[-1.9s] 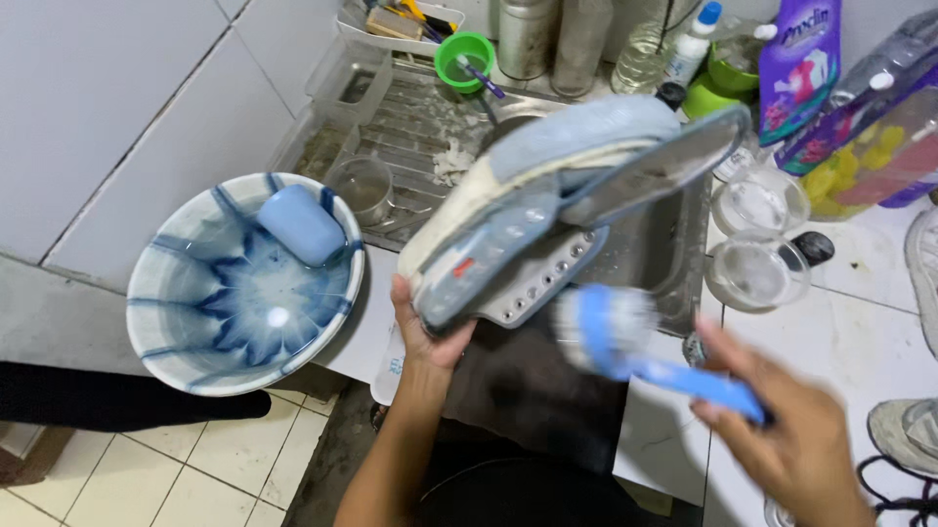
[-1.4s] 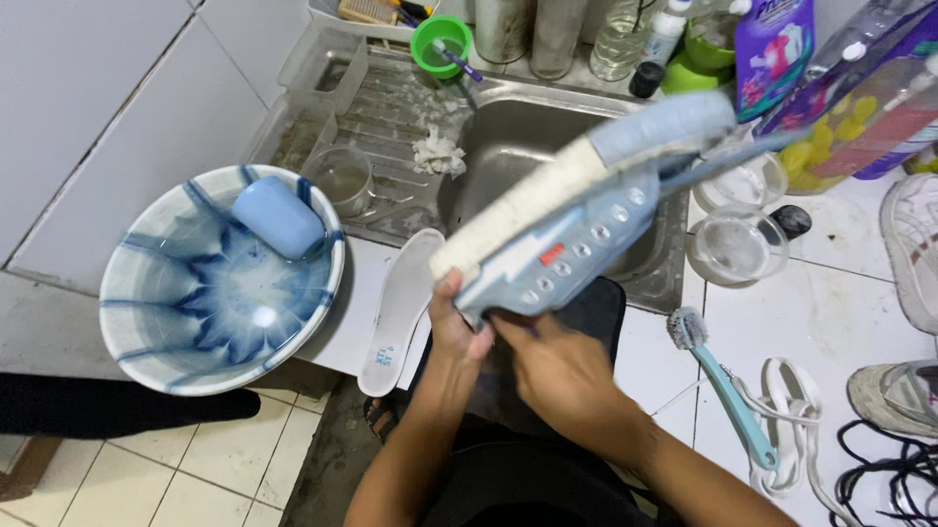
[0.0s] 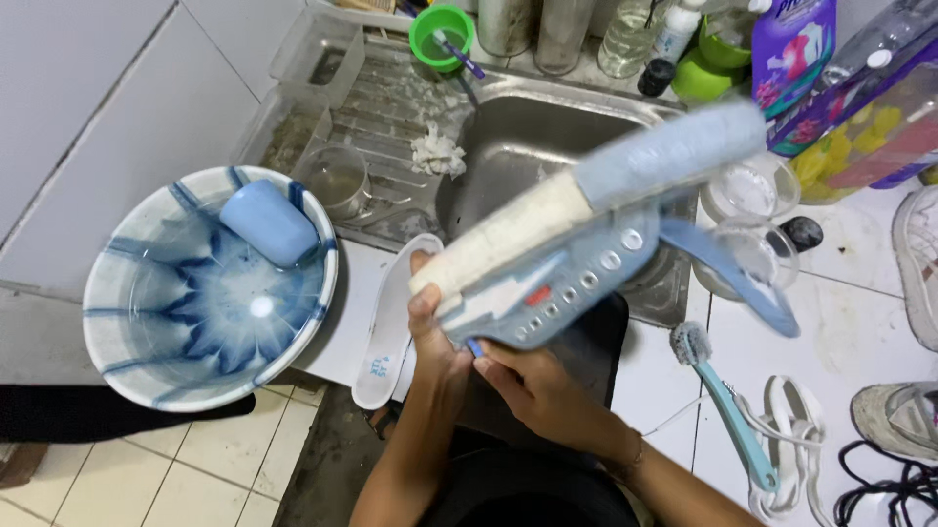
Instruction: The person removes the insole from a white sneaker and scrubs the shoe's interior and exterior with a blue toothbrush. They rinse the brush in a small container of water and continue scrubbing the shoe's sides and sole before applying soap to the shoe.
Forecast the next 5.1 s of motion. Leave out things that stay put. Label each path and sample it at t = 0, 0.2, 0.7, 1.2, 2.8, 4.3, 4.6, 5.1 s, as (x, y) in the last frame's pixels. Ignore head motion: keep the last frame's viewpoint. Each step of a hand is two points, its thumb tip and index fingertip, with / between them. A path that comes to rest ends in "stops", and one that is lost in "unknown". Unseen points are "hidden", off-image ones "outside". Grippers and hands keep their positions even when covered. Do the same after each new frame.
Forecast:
light blue and white sneaker: (564, 242) (557, 249) (559, 254) (330, 187) (530, 192) (590, 222) (563, 232) (540, 220)
blue long-handled scrub brush: (513, 373) (612, 366) (513, 379) (540, 311) (557, 361) hidden hidden (575, 427)
left hand: (430, 288)/(432, 277) (454, 305)/(435, 277) (428, 301)/(435, 291) (429, 279)/(441, 239) (499, 299)/(473, 219) (494, 347)/(476, 254) (496, 323)/(468, 253) (470, 306)/(451, 249)
right hand: (488, 359)/(489, 375) (518, 343)/(528, 352) (479, 363)/(482, 363) (472, 365)/(509, 309) (525, 365)/(495, 343) (522, 383)/(529, 401) (547, 357)/(565, 364) (530, 380)/(532, 380)

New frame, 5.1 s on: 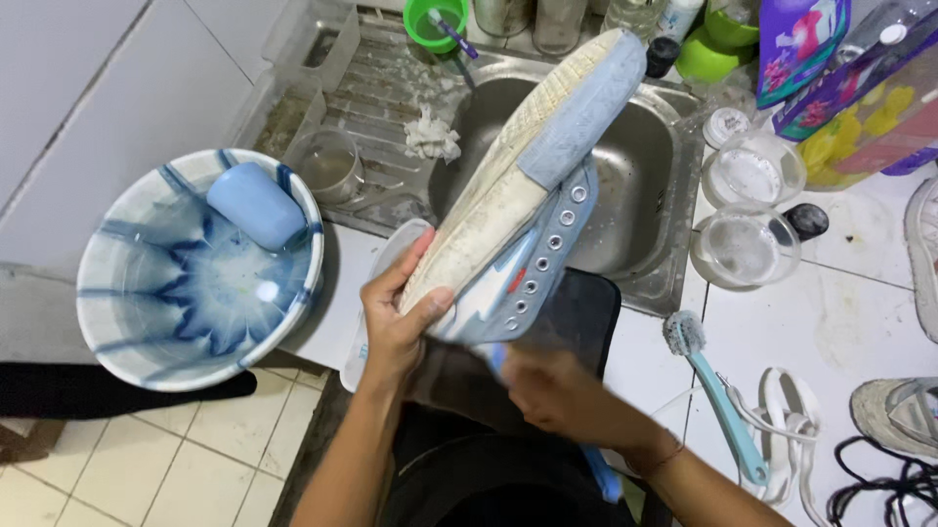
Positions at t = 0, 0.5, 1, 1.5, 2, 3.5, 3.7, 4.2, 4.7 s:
light blue and white sneaker: (520, 205) (346, 168) (376, 151) (586, 195) (616, 208) (548, 241) (550, 238) (526, 221) (517, 247)
blue long-handled scrub brush: (550, 417) (635, 327) (615, 335) (644, 326) (599, 384) (703, 310) (706, 305) (658, 375) (652, 266)
left hand: (445, 292)/(430, 234) (391, 255)/(440, 237) (385, 253)/(457, 236) (476, 298)/(476, 227) (498, 284)/(496, 223) (498, 322)/(510, 294) (502, 316)/(516, 283) (462, 297)/(487, 258) (424, 303)/(468, 286)
right hand: (505, 369)/(510, 369) (612, 334)/(633, 299) (603, 351)/(612, 311) (555, 337)/(557, 333) (546, 348)/(564, 359) (591, 315)/(572, 283) (632, 311)/(627, 316) (598, 337)/(578, 323) (643, 270)/(631, 238)

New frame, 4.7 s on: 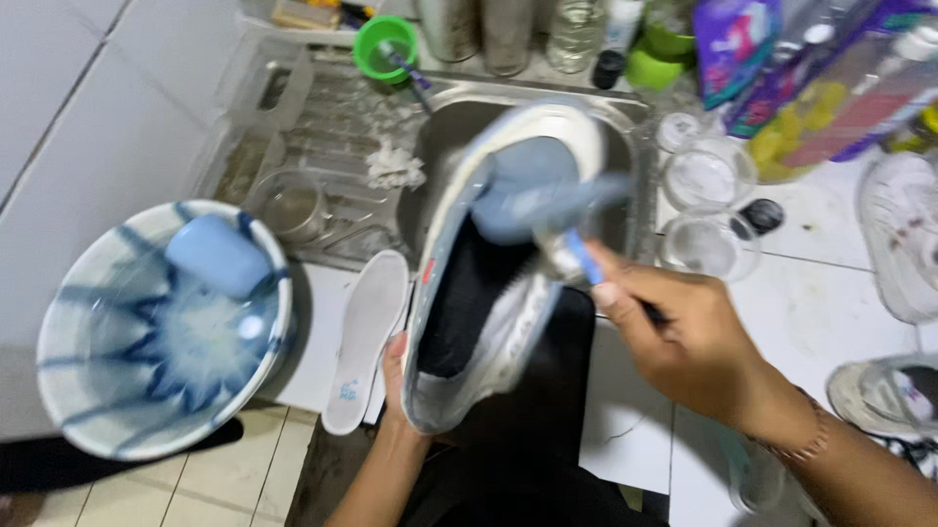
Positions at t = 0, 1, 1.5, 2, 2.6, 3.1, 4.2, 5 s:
light blue and white sneaker: (491, 271) (521, 241) (501, 268) (478, 261) (449, 248) (441, 247) (461, 280) (493, 328)
blue long-handled scrub brush: (616, 290) (653, 356) (675, 260) (602, 342) (602, 247) (539, 339) (629, 241) (820, 180)
left hand: (403, 336)/(446, 314) (435, 359)/(455, 292) (443, 320)/(450, 280) (404, 309)/(434, 284) (412, 346)/(456, 330) (371, 338)/(427, 316) (420, 372)/(446, 342) (434, 379)/(432, 369)
right hand: (607, 294)/(593, 263) (566, 349)/(556, 340) (593, 270)/(581, 261) (575, 362)/(546, 328) (614, 267)/(598, 219) (542, 357)/(533, 319) (623, 244)/(620, 216) (736, 176)/(752, 174)

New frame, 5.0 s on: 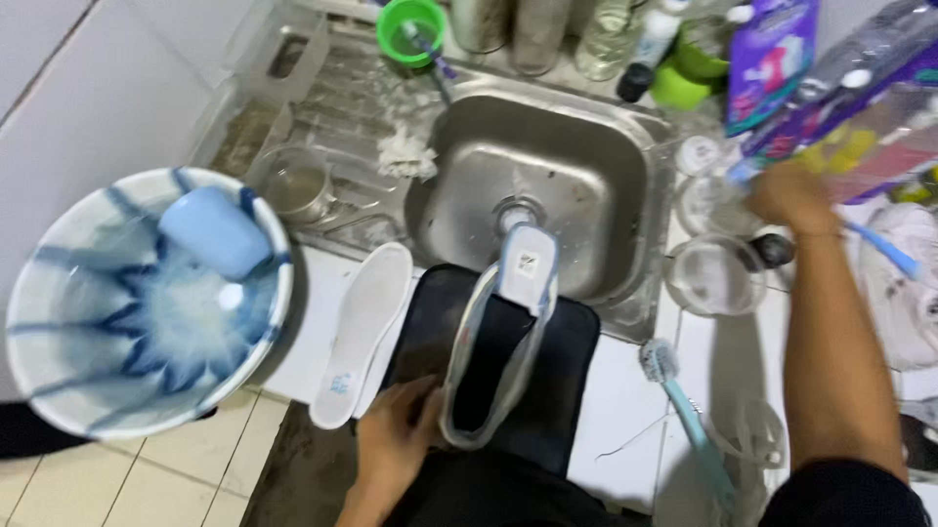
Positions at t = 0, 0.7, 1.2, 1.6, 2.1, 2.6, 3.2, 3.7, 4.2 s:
light blue and white sneaker: (498, 340) (489, 348) (495, 346) (491, 355) (560, 340) (530, 372) (489, 349) (486, 333) (464, 329)
blue long-handled scrub brush: (828, 220) (550, 337) (580, 304) (626, 316) (787, 385) (715, 320) (630, 296) (633, 273) (612, 277)
left hand: (435, 389)/(432, 376) (464, 353)/(462, 342) (467, 351)/(466, 348) (456, 349)/(480, 326) (576, 345)/(565, 331) (560, 390)/(546, 346) (544, 365)/(539, 340) (529, 349)/(526, 344) (513, 356)/(508, 353)
right hand: (746, 206)/(761, 206) (485, 351)/(505, 343) (501, 341)/(522, 338) (607, 319)/(599, 303) (782, 380)/(766, 374) (626, 286)/(637, 322) (551, 288)/(574, 319) (549, 273)/(578, 300) (530, 283)/(557, 298)

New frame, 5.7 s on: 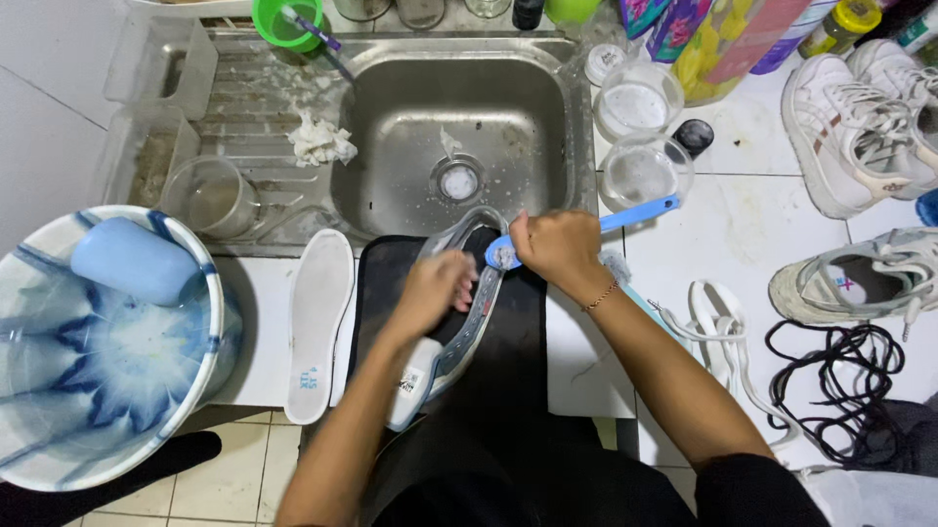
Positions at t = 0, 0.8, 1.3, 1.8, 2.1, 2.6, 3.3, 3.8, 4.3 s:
blue long-handled scrub brush: (583, 227) (603, 246) (581, 272) (586, 283) (561, 266) (562, 227) (564, 190) (561, 247) (569, 246)
left hand: (477, 263)/(477, 283) (493, 255)/(480, 290) (485, 264)/(472, 283) (480, 264)/(471, 265) (465, 273)/(479, 277) (455, 272)/(479, 283) (451, 267)/(484, 288) stops
right hand: (521, 223)/(534, 249) (541, 220)/(545, 249) (502, 258)/(514, 281) (510, 268)/(520, 288) (496, 249)/(508, 262) (498, 225)/(515, 243) (494, 217)/(512, 235) (502, 250)/(518, 264) (497, 263)/(509, 278)

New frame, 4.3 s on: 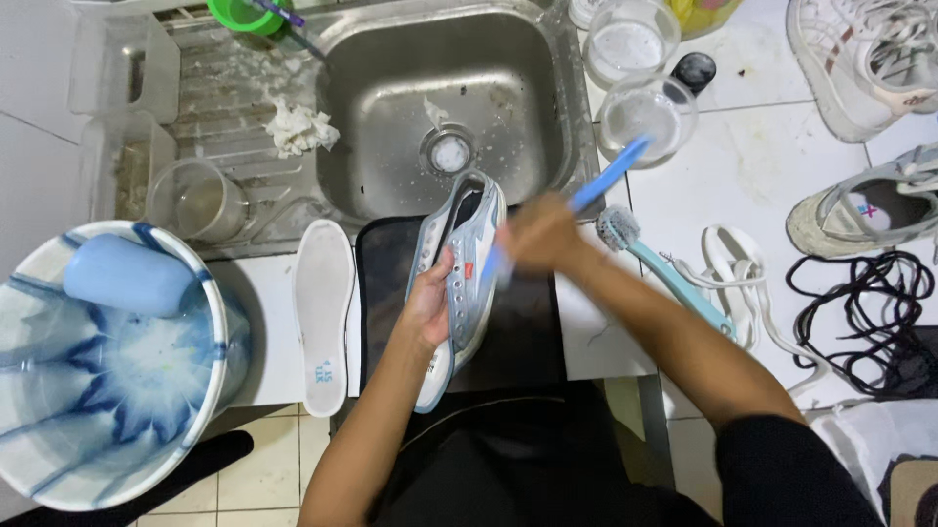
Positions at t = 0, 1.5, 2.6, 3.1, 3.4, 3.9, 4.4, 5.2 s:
light blue and white sneaker: (462, 285) (459, 287) (427, 295) (426, 283) (421, 277) (440, 283) (375, 138) (410, 87)
blue long-handled scrub brush: (569, 208) (568, 220) (482, 284) (363, 361) stops
light blue plastic cup: (129, 275) (129, 275) (129, 275) (103, 287) (145, 338) (86, 208) outside outside
left hand: (445, 239)/(483, 255) (447, 245)/(484, 256) (350, 387)/(366, 394) (382, 374)/(387, 372) (411, 370)/(382, 341) (387, 270)/(384, 272) outside outside
right hand: (495, 234)/(510, 247) (499, 232)/(518, 246) (464, 197)/(463, 177) (117, 337)/(37, 260) (168, 339)/(101, 343) (125, 285)/(11, 157) outside outside

